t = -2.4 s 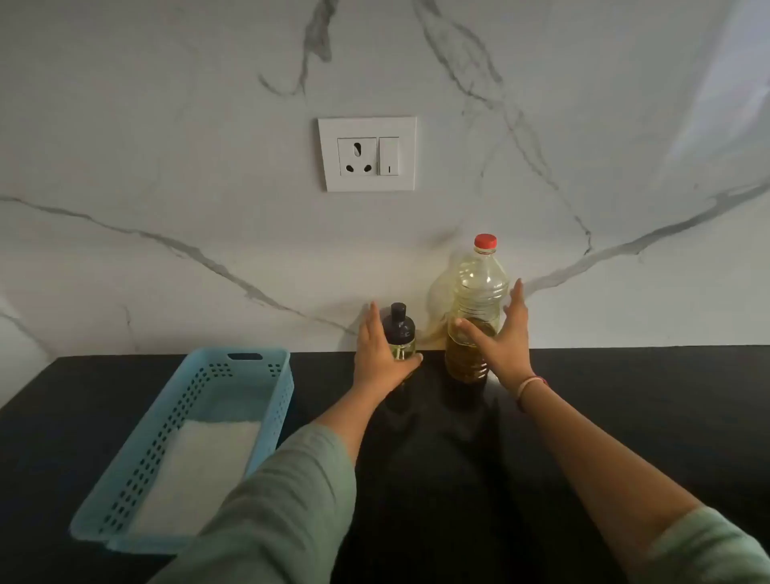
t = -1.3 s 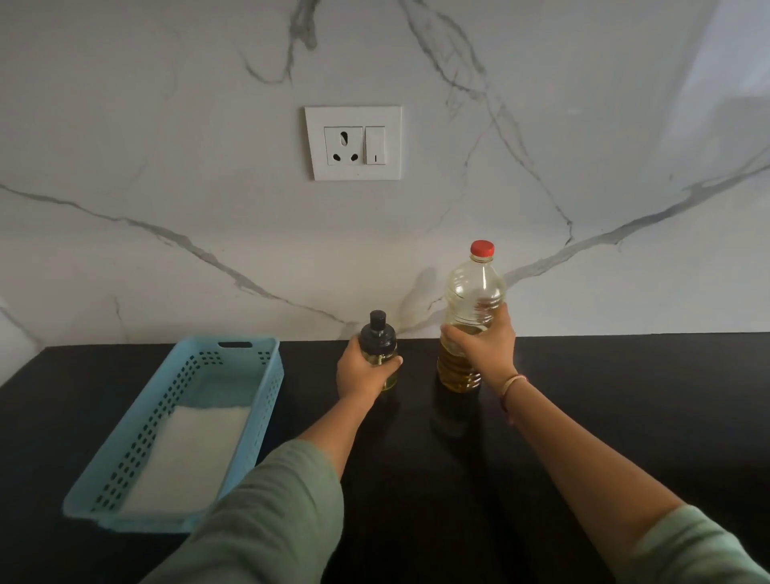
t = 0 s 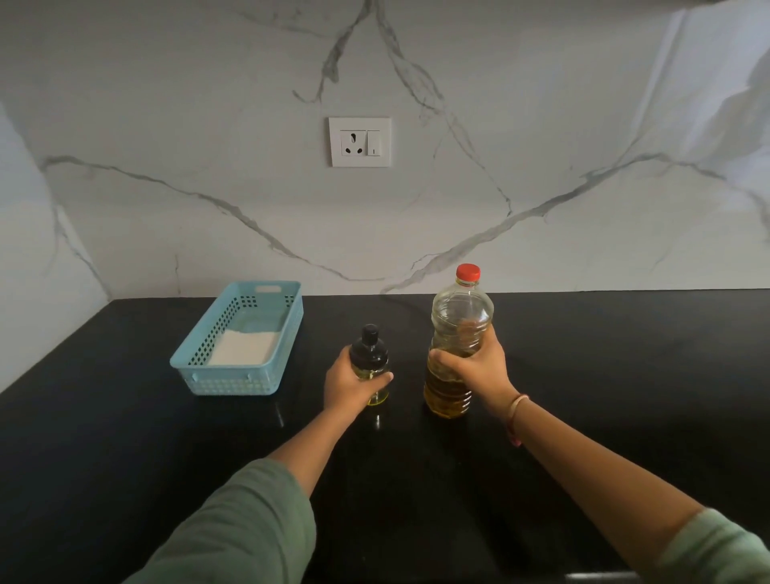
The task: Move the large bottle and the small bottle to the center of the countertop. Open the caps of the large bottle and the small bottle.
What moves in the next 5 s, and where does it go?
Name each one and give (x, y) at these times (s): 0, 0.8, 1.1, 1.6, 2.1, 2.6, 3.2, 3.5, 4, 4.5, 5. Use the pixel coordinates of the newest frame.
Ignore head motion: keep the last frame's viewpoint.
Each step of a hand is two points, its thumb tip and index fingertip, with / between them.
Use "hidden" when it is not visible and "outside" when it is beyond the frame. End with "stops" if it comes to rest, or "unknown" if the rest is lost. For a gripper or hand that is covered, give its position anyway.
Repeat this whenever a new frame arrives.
small oil bottle with black flip lid: (371, 367) (362, 385) (350, 383) stops
red bottle cap: (468, 273) (457, 277) (457, 277) (457, 277) (452, 275) (456, 276) stops
left hand: (392, 375)/(371, 352) (392, 404)/(345, 352) (352, 404)/(305, 318) (452, 300)/(406, 252) (471, 293)/(442, 285) stops
right hand: (431, 352)/(459, 316) (423, 370)/(452, 321) (465, 386)/(487, 306) (497, 260)/(474, 250) (445, 277)/(461, 272) (453, 285)/(447, 275) (440, 280)/(465, 282) (435, 291)/(430, 261) (440, 291)/(431, 259) (459, 287)/(442, 274) (440, 273)/(466, 281)

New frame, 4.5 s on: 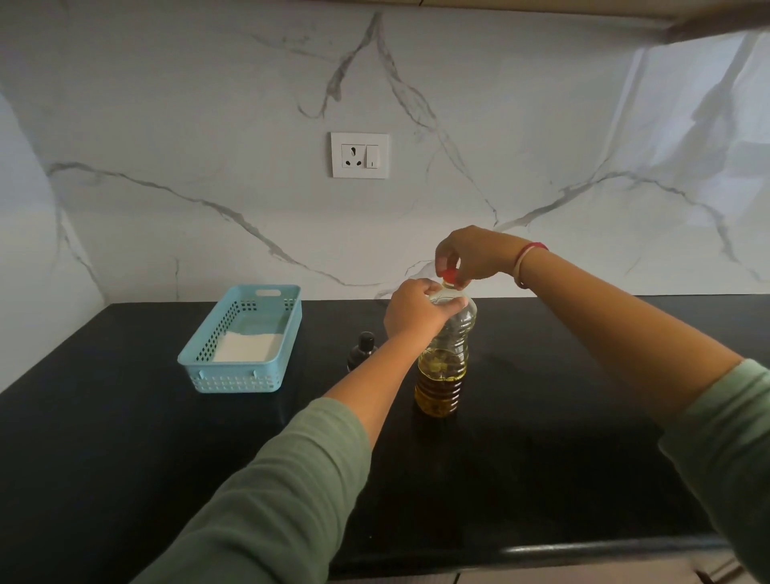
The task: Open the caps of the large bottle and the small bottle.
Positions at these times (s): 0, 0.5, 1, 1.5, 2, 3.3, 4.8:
large clear plastic oil bottle: (445, 350) (445, 350) (444, 349) (446, 348) (446, 347) (472, 347) (488, 339)
red bottle cap: (451, 276) (453, 279) (478, 261) (503, 332) (522, 388) hidden (517, 393)
left hand: (465, 290)/(437, 281) (465, 291)/(437, 279) (464, 292)/(438, 281) (467, 293)/(440, 283) (464, 292)/(439, 283) (493, 297)/(470, 287) (382, 355)/(341, 326)
right hand: (455, 284)/(439, 273) (438, 272)/(461, 280) (469, 269)/(468, 259) (493, 363)/(502, 354) (517, 400)/(522, 370) (456, 365)/(475, 323) (373, 345)/(376, 321)

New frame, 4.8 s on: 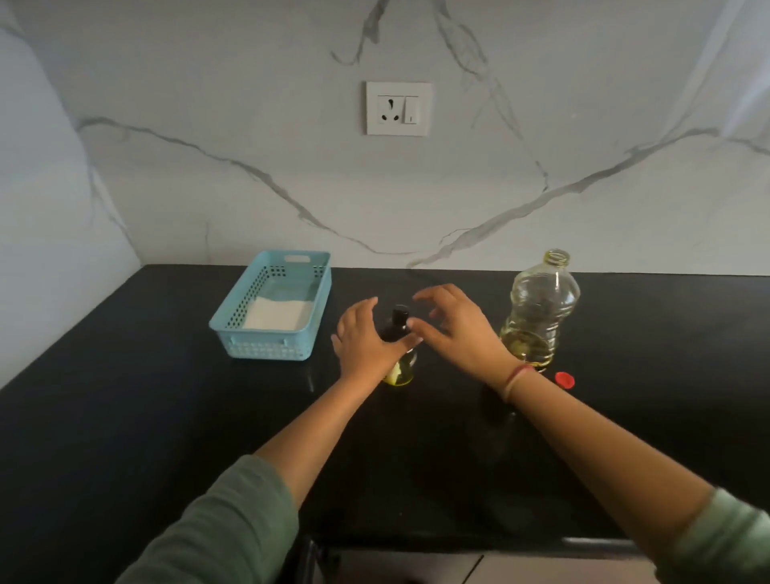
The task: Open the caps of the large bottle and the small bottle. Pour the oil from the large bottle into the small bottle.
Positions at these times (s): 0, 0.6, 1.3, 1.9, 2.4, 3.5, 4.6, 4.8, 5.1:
small oil bottle with black flip lid: (399, 350) (392, 351) (392, 349) (390, 347) (393, 343) (396, 343) (433, 352) (431, 352) (426, 354)
left hand: (417, 331)/(374, 298) (415, 328)/(389, 320) (415, 328)/(392, 325) (414, 328)/(389, 321) (413, 328)/(389, 318) (411, 334)/(388, 322) (442, 342)/(417, 327) stops
right hand: (410, 321)/(413, 295) (392, 307)/(405, 316) (399, 325)/(385, 313) (399, 311)/(393, 305) (417, 325)/(418, 312) (416, 313)/(425, 290) (509, 315)/(581, 282) (504, 317)/(566, 279) (502, 314)/(538, 290)

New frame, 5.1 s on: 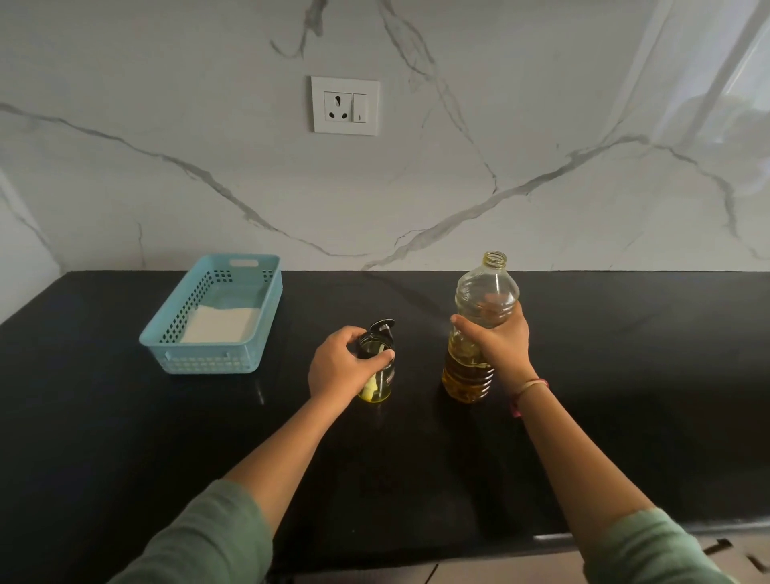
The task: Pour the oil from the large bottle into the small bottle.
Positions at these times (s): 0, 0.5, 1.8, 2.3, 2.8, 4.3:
large clear plastic oil bottle: (480, 329) (449, 328) (443, 337) (447, 336) (450, 335) (453, 331)
small oil bottle with black flip lid: (374, 365) (368, 370) (349, 376) stops
left hand: (392, 352)/(369, 335) (386, 355)/(363, 337) (365, 359)/(343, 340) (364, 359)/(339, 335) stops
right hand: (452, 318)/(487, 292) (418, 324)/(445, 282) (407, 358)/(403, 303) (408, 358)/(404, 304) (410, 358)/(406, 305) (415, 355)/(407, 306)

